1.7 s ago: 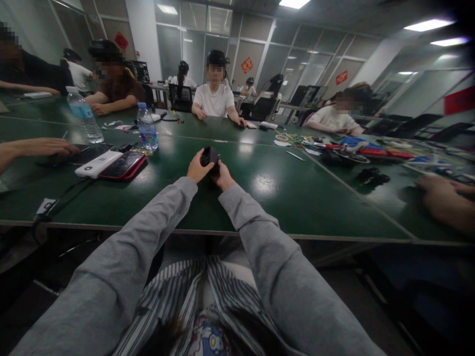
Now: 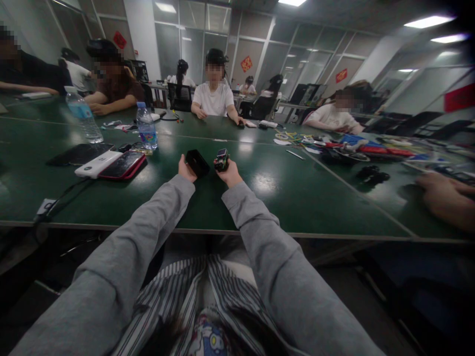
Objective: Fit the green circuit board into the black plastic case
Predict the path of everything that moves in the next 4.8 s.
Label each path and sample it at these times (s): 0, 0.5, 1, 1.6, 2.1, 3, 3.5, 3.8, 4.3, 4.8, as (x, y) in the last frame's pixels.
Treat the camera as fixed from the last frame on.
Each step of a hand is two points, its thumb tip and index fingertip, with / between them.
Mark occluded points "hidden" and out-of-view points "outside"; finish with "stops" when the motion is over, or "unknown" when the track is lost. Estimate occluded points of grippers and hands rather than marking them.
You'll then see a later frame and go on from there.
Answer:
black plastic case: (197, 163) (197, 164) (198, 164) (198, 165) (197, 166) (201, 167) (204, 163) (204, 161) (209, 161) (208, 156)
green circuit board: (221, 161) (220, 159) (218, 151) (205, 153) (201, 155) (204, 161) hidden hidden hidden (216, 162)
right hand: (226, 159)/(222, 156) (226, 157)/(221, 155) (222, 149)/(220, 148) (206, 153)/(207, 147) (201, 155)/(202, 148) (215, 154)/(211, 157) (209, 155)/(207, 161) (209, 155)/(204, 158) (216, 158)/(205, 157) (222, 157)/(214, 155)

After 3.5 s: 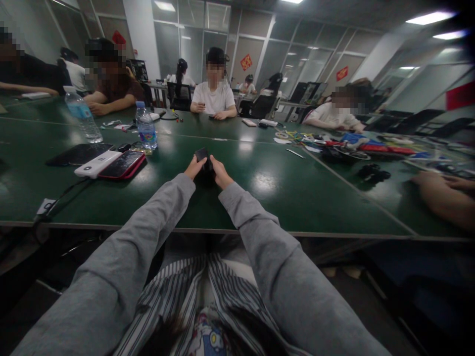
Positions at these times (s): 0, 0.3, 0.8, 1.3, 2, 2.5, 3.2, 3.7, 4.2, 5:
green circuit board: hidden hidden hidden (216, 162) (218, 158) (218, 161) (219, 162) (218, 164) (213, 150) (204, 155)
right hand: (209, 154)/(207, 160) (208, 154)/(204, 158) (215, 158)/(205, 157) (221, 156)/(214, 155) (225, 155)/(217, 153) (225, 158)/(217, 157) (225, 160)/(218, 158) (222, 159)/(219, 158) (215, 148)/(213, 146) (204, 153)/(206, 150)

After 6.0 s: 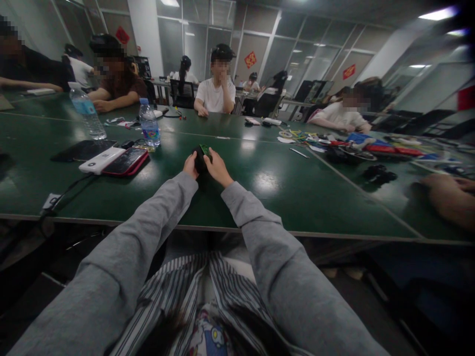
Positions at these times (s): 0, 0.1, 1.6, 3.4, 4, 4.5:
green circuit board: (205, 152) (205, 152) (214, 166) (220, 156) (212, 152) (208, 152)
left hand: (196, 150)/(200, 150) (196, 151)/(198, 149) (212, 160)/(208, 147) (191, 148)/(204, 151) (192, 151)/(205, 151) (194, 152)/(206, 151)
right hand: (203, 154)/(205, 148) (204, 154)/(205, 148) (221, 155)/(213, 157) (225, 153)/(218, 149) (213, 147)/(213, 146) (207, 150)/(211, 144)

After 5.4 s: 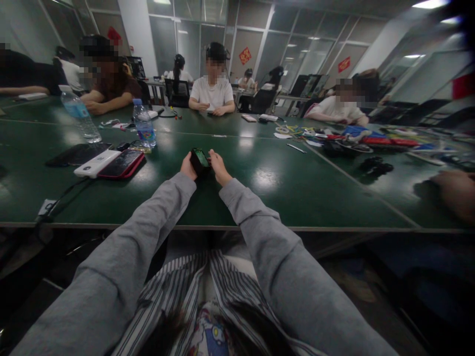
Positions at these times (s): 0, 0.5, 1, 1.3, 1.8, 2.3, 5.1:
black plastic case: (199, 164) (203, 162) (202, 157) (204, 157) (202, 154) (193, 155) (200, 160)
green circuit board: (201, 158) hidden hidden hidden (211, 160) (219, 157) hidden
right hand: (211, 150)/(207, 155) (211, 150)/(207, 154) (209, 153)/(205, 155) (211, 154)/(205, 156) (215, 152)/(211, 154) (225, 154)/(218, 151) (207, 155)/(202, 158)

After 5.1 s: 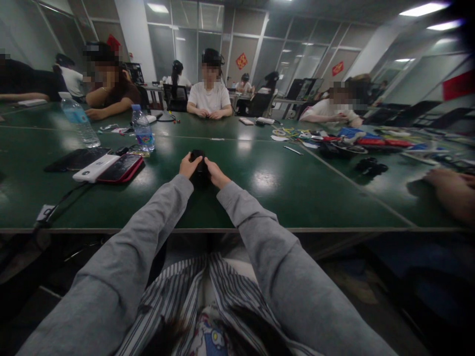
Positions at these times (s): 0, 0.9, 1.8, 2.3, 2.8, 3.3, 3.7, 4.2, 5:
green circuit board: hidden (215, 161) (217, 162) (212, 150) (202, 150) (196, 156) (198, 163) (200, 161) (207, 164)
left hand: (199, 156)/(195, 150) (188, 152)/(194, 149) (183, 157)/(196, 156) (186, 156)/(197, 155) (187, 156)/(200, 152) (187, 156)/(198, 154) (187, 156)/(197, 156) (188, 153)/(200, 152) (203, 157)/(199, 149)
right hand: (205, 158)/(200, 161) (217, 160)/(212, 157) (219, 160)/(216, 156) (217, 149)/(212, 152) (204, 148)/(205, 146) (203, 144)/(209, 139) (225, 132)/(227, 126) (214, 146)/(209, 151) (210, 158)/(203, 158)

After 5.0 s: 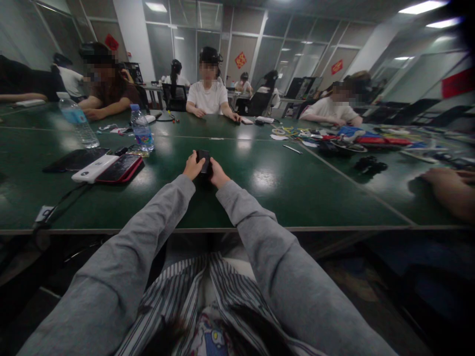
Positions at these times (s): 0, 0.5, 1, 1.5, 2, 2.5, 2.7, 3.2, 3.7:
black plastic case: (203, 163) (201, 157) (197, 157) (190, 161) (200, 166) (198, 166) (197, 167) (195, 165) (198, 168)
green circuit board: (206, 163) (210, 165) (215, 160) (214, 159) (218, 154) (213, 146) (205, 151) (200, 151) (201, 160)
left hand: (203, 157)/(198, 148) (204, 152)/(200, 140) (192, 152)/(193, 147) (181, 150)/(192, 154) (194, 153)/(200, 156) (189, 152)/(198, 154) stops
right hand: (210, 158)/(202, 158) (212, 158)/(205, 158) (219, 158)/(213, 154) (219, 156)/(213, 153) (224, 150)/(218, 149) (213, 141)/(212, 140) (205, 145)/(206, 142) (197, 149)/(199, 144) (212, 136)/(209, 133)

